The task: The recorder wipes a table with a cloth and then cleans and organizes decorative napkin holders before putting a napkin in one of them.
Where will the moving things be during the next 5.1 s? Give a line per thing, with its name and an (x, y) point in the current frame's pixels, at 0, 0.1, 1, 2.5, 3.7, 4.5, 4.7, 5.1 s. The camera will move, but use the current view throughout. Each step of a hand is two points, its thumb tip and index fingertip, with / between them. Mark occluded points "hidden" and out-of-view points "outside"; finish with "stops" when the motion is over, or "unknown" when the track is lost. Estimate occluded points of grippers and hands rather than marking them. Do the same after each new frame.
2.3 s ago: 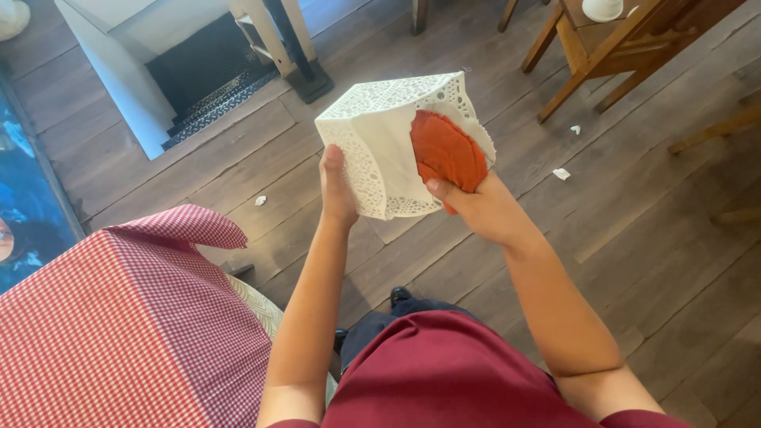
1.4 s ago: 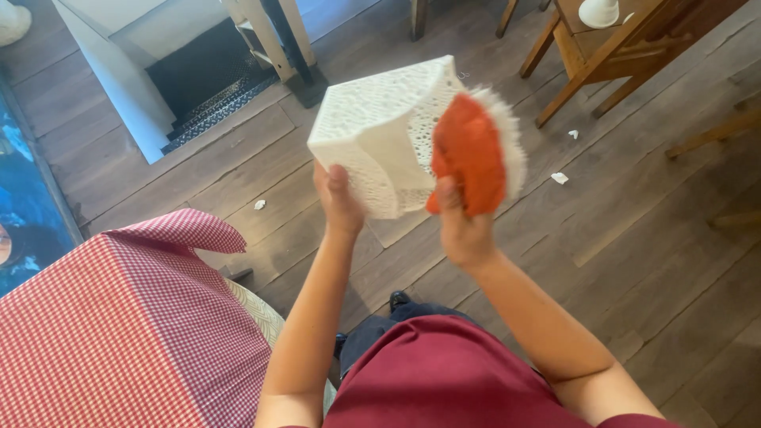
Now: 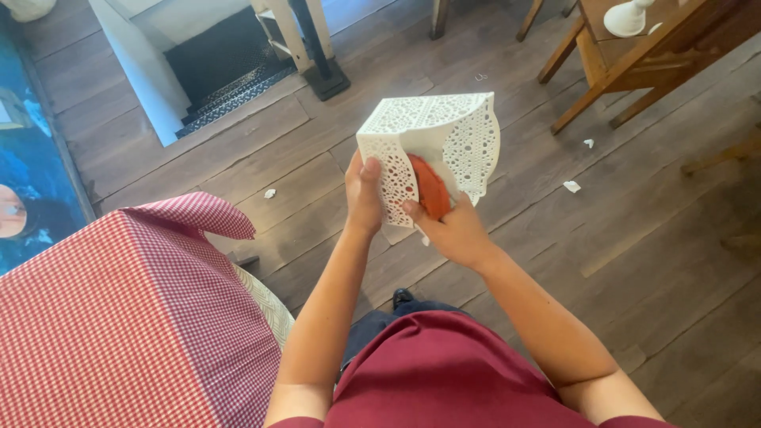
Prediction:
white lace-pattern napkin holder: (426, 155) (411, 144) (392, 201) (227, 291) outside outside outside outside
orange, grey and teal cloth: (430, 188) (433, 177) (449, 193) (270, 289) outside outside outside outside
left hand: (369, 162)/(384, 143) (352, 150)/(372, 134) (388, 194)/(404, 180) (192, 357)/(199, 334) outside outside outside outside
right hand: (407, 206)/(409, 182) (417, 194)/(418, 160) (419, 212)/(408, 182) (264, 305)/(242, 283) outside outside outside outside

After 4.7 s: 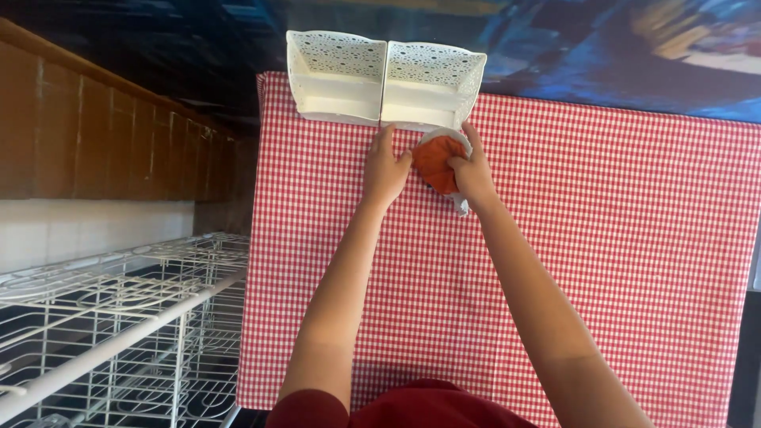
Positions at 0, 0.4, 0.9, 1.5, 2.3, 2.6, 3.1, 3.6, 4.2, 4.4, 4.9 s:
white lace-pattern napkin holder: (430, 87) (392, 90) stops
white lace-pattern napkin holder: hidden hidden hidden hidden hidden outside outside outside outside (353, 405) (421, 346)
white lace-pattern napkin holder: hidden hidden hidden hidden hidden hidden outside outside outside (443, 408) (511, 370)
orange, grey and teal cloth: (440, 163) (462, 176) (465, 229) (391, 344) outside outside outside outside outside (330, 409) (430, 342)
left hand: (408, 151)/(391, 126) (396, 174)/(389, 153) (331, 267)/(327, 245) outside/(249, 423) outside outside outside outside outside outside (419, 372)/(421, 361)
right hand: (452, 161)/(464, 123) (477, 171)/(472, 159) (486, 245)/(474, 219) (405, 400)/(386, 369) outside outside outside outside outside outside/(388, 417) (457, 396)/(453, 378)

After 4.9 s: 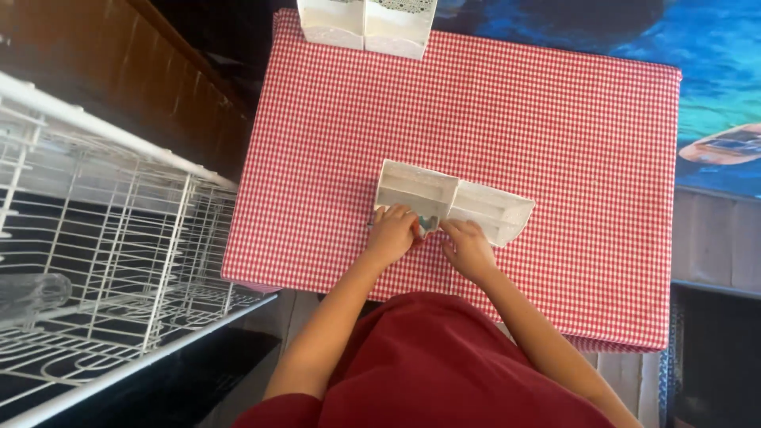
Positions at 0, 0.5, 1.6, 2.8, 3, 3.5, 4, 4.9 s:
white lace-pattern napkin holder: (398, 25) (398, 25) (398, 25) (398, 25) (397, 21) (412, 22) (413, 20) (415, 14)
white lace-pattern napkin holder: (332, 20) (332, 20) (332, 20) (332, 20) (331, 8) (346, 12) (346, 11) (347, 4)
white lace-pattern napkin holder: (416, 195) (417, 174) (473, 25) (548, 37) (554, 41) (554, 40) (555, 37) (555, 33)
white lace-pattern napkin holder: (491, 213) (500, 196) (540, 48) (625, 53) (635, 55) (633, 52) (634, 50) (635, 38)
orange, grey and teal cloth: (424, 225) (429, 208) (480, 79) (481, 141) stops
left hand: (413, 227)/(415, 221) (417, 210)/(420, 200) (473, 63)/(476, 62) (402, 39)/(384, 18) (387, 54)/(378, 40) (398, 45)/(393, 41) stops
right hand: (444, 241)/(442, 225) (486, 221)/(483, 218) (519, 71)/(522, 70) (561, 72)/(561, 72) (570, 71)/(571, 72) (560, 74)/(567, 70) (555, 73)/(566, 68) (556, 69)/(564, 65)

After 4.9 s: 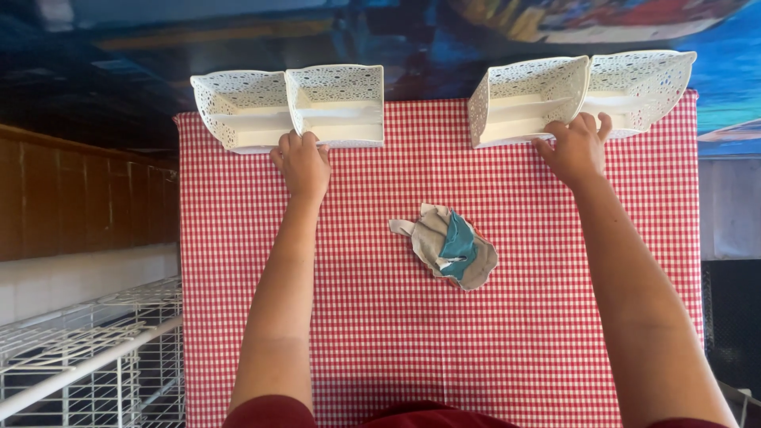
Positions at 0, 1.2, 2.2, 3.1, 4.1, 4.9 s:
white lace-pattern napkin holder: (338, 106) outside stops
white lace-pattern napkin holder: (244, 111) (216, 89) stops
white lace-pattern napkin holder: (636, 92) (593, 103) (593, 103) hidden hidden hidden
orange, grey and teal cloth: (451, 246) (427, 246) outside outside hidden outside
left hand: (324, 146)/(315, 146) (397, 264)/(383, 237) outside outside outside outside
right hand: (534, 143)/(545, 134) (439, 272)/(450, 243) outside/(247, 413) outside unknown

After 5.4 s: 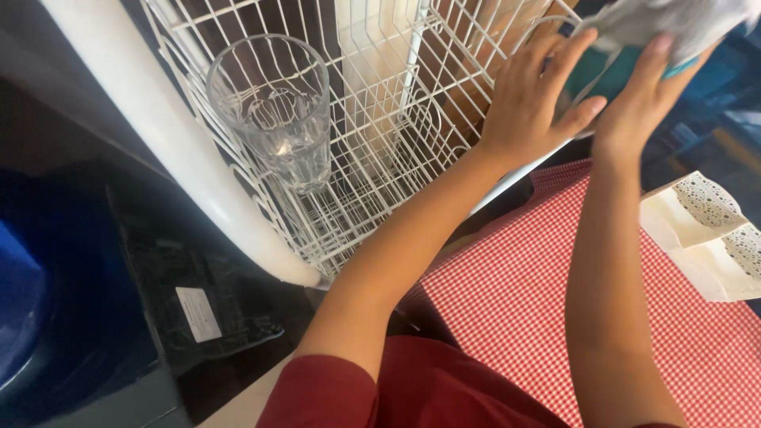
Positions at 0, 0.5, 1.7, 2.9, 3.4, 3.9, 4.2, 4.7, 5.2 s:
orange, grey and teal cloth: (642, 45) (566, 84) (365, 207) (280, 252) (277, 248) (267, 220) (258, 196) (233, 162) (207, 125)
clear drinking glass: (276, 113) (276, 113) (276, 113) (276, 113) (276, 113) (276, 113) (276, 113) (276, 113) (316, 115)
left hand: (602, 108)/(584, 38) (527, 122)/(517, 102) (423, 185)/(417, 168) (302, 254)/(223, 244) (276, 230)/(193, 226) unknown
right hand: (659, 55)/(703, 26) (654, 18)/(636, 26) (474, 123)/(474, 105) (436, 140)/(442, 134) (436, 149)/(442, 140) (438, 155)/(444, 141) (421, 141)/(427, 121) (365, 141)/(368, 125) (310, 186)/(307, 96)

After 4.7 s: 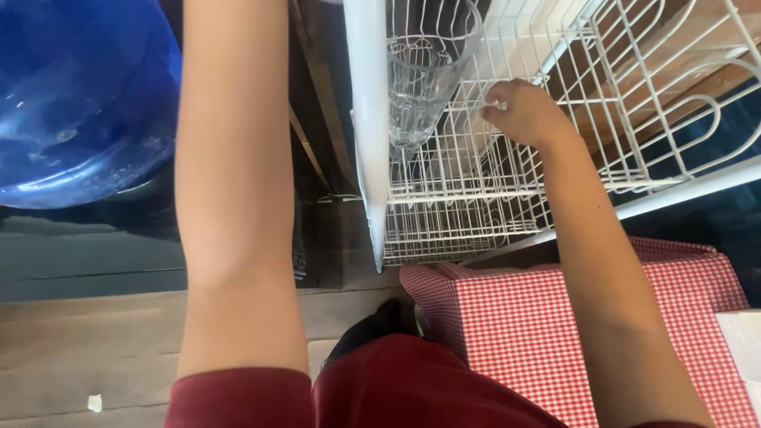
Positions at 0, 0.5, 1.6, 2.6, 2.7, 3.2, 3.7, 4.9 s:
orange, grey and teal cloth: (395, 74) (386, 37) (389, 53) (366, 231) (383, 272) (405, 358) outside outside
clear drinking glass: (426, 71) (447, 77) (474, 26) (405, 86) (405, 86) hidden hidden hidden
left hand: outside outside (376, 19)/outside (331, 236)/(348, 222) (343, 253)/(358, 245) (376, 369)/(347, 313) outside outside
right hand: (484, 115)/(491, 101) (423, 138)/(449, 53) (454, 112)/(462, 66) (473, 174)/(463, 154) (483, 234)/(466, 211) (418, 334)/(407, 326) outside outside

